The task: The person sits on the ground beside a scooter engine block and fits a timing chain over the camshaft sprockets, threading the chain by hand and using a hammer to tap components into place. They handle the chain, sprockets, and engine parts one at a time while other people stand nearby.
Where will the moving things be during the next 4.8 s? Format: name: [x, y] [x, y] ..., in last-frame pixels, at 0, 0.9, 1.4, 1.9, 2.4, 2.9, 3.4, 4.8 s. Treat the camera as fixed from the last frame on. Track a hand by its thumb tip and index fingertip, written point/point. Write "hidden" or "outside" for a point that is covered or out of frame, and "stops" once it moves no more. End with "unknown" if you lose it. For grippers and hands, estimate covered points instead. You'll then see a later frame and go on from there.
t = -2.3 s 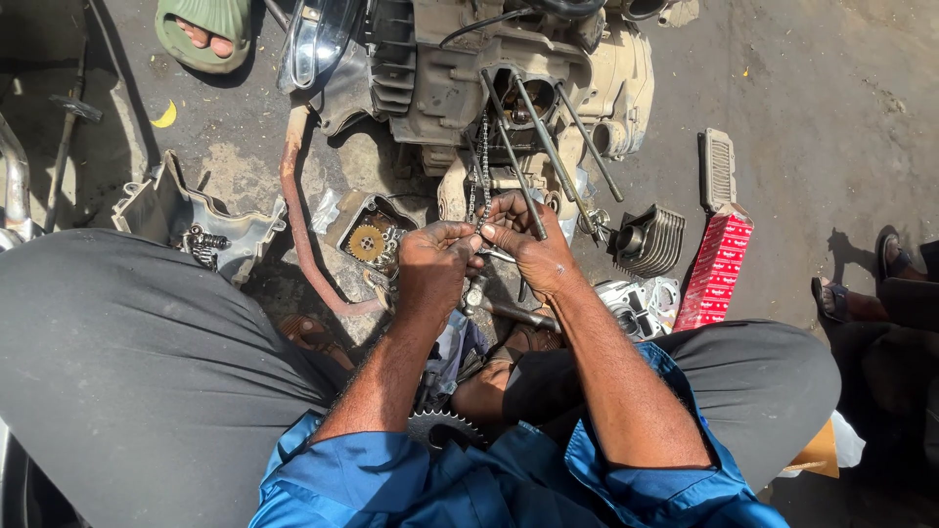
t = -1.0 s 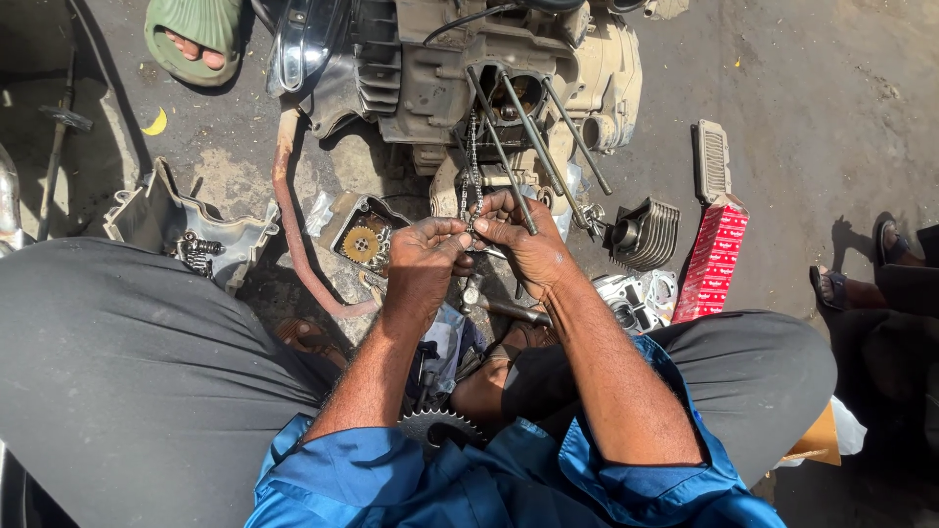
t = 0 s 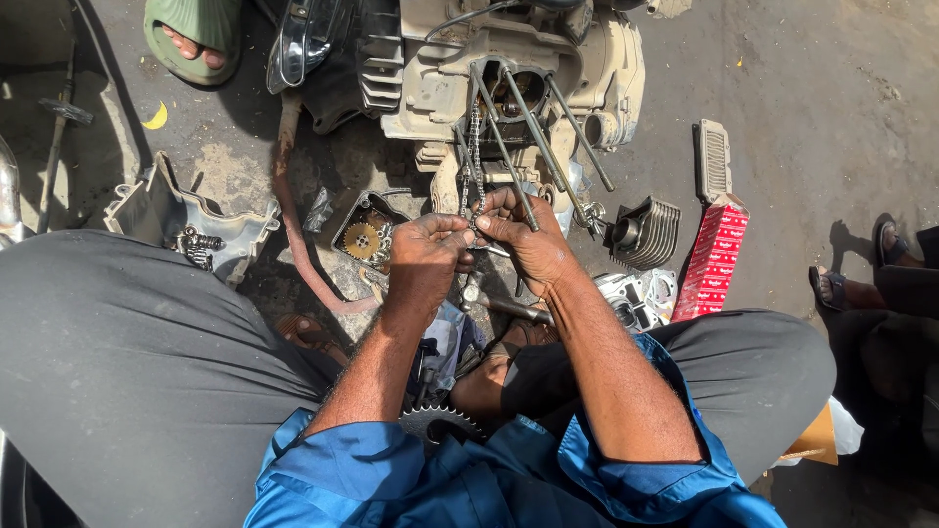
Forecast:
left hand: [470, 235]/[469, 228] [469, 235]/[469, 229] [470, 234]/[468, 229] [470, 230]/[468, 230] [464, 225]/[462, 225] [465, 226]/[464, 221] [466, 228]/[467, 221] [466, 226]/[462, 197]

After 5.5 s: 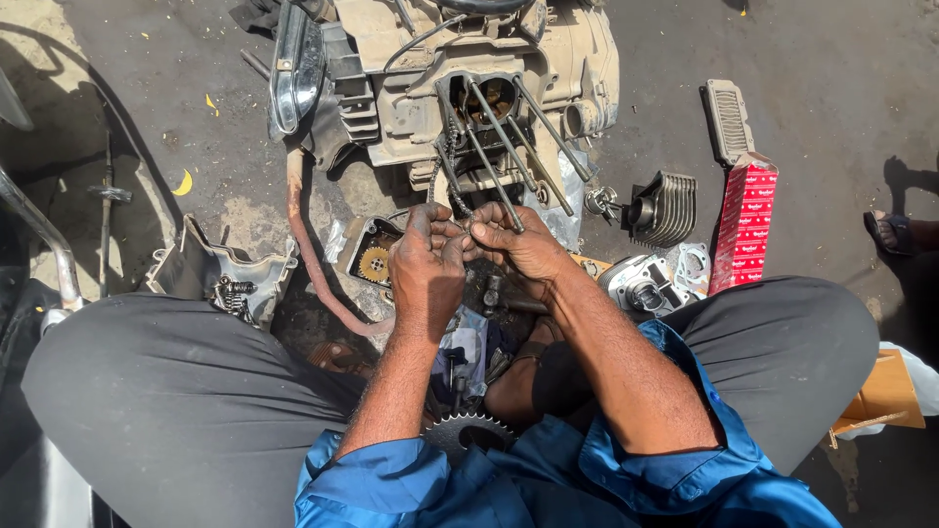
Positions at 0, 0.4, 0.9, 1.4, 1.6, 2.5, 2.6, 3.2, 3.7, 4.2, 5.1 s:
left hand: [460, 237]/[447, 216] [455, 239]/[452, 222] [450, 245]/[449, 230] [450, 247]/[442, 221] [451, 242]/[449, 213] [433, 247]/[444, 232] [433, 248]/[444, 232] [437, 242]/[440, 240] [448, 239]/[445, 244] [431, 244]/[442, 239] [442, 238]/[441, 244]
right hand: [475, 226]/[474, 226] [473, 221]/[469, 225] [468, 235]/[453, 213] [468, 243]/[456, 224] [466, 239]/[444, 224] [472, 232]/[461, 225] [472, 233]/[462, 226] [467, 234]/[462, 224] [466, 233]/[461, 222] [475, 237]/[460, 221] [468, 226]/[458, 227]

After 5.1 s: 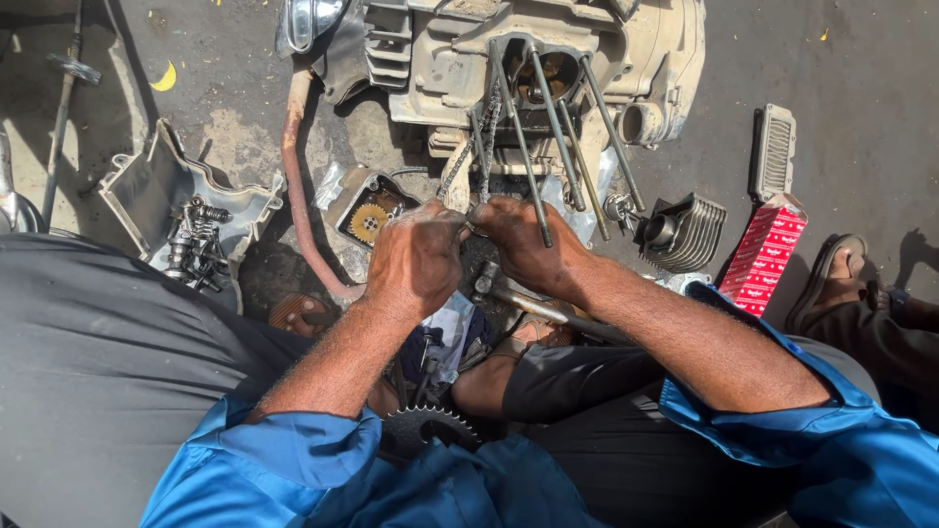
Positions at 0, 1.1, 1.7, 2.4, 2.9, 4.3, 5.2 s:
left hand: [456, 232]/[454, 237] [466, 237]/[463, 235] [500, 223]/[505, 223] [474, 204]/[487, 195] [478, 199]/[476, 196] [451, 202]/[453, 199] [465, 181]/[456, 184]
right hand: [488, 222]/[476, 221] [491, 223]/[482, 203] [503, 205]/[468, 216] [500, 208]/[503, 203] [496, 206]/[497, 194] [473, 195]/[465, 202] [470, 201]/[476, 195]

